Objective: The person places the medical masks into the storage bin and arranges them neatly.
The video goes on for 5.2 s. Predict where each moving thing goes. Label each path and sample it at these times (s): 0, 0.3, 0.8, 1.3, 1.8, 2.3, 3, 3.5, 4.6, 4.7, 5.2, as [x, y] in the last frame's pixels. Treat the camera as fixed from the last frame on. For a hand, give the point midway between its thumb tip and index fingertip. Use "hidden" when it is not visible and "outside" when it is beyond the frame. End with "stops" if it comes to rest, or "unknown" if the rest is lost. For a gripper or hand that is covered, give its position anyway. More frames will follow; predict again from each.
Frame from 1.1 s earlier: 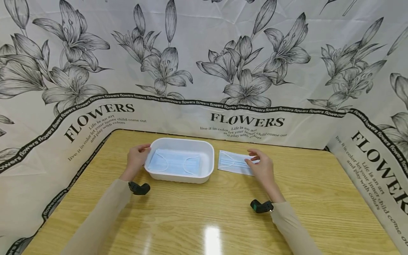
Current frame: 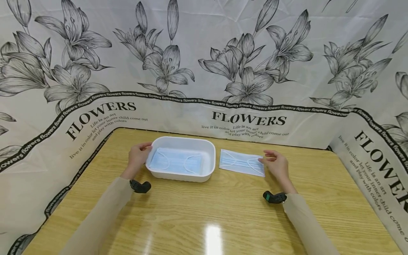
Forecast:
light blue medical mask: [242, 163] [242, 163] [242, 163] [242, 163] [241, 165] [243, 163] [245, 157] [244, 150] [222, 145] [218, 146] [196, 151]
right hand: [267, 155] [267, 155] [265, 156] [265, 157] [266, 158] [269, 156] [271, 150] [273, 144] [250, 139] [247, 139] [225, 144]

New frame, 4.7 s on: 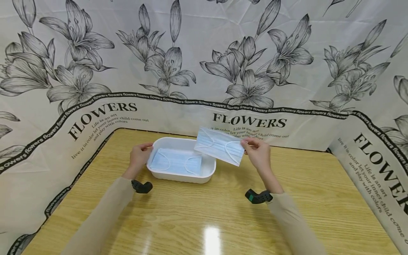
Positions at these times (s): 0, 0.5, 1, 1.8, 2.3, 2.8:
light blue medical mask: [219, 147] [197, 151] [182, 156] [177, 160] [175, 161] hidden
right hand: [247, 141] [225, 145] [211, 147] [204, 150] [201, 152] unknown

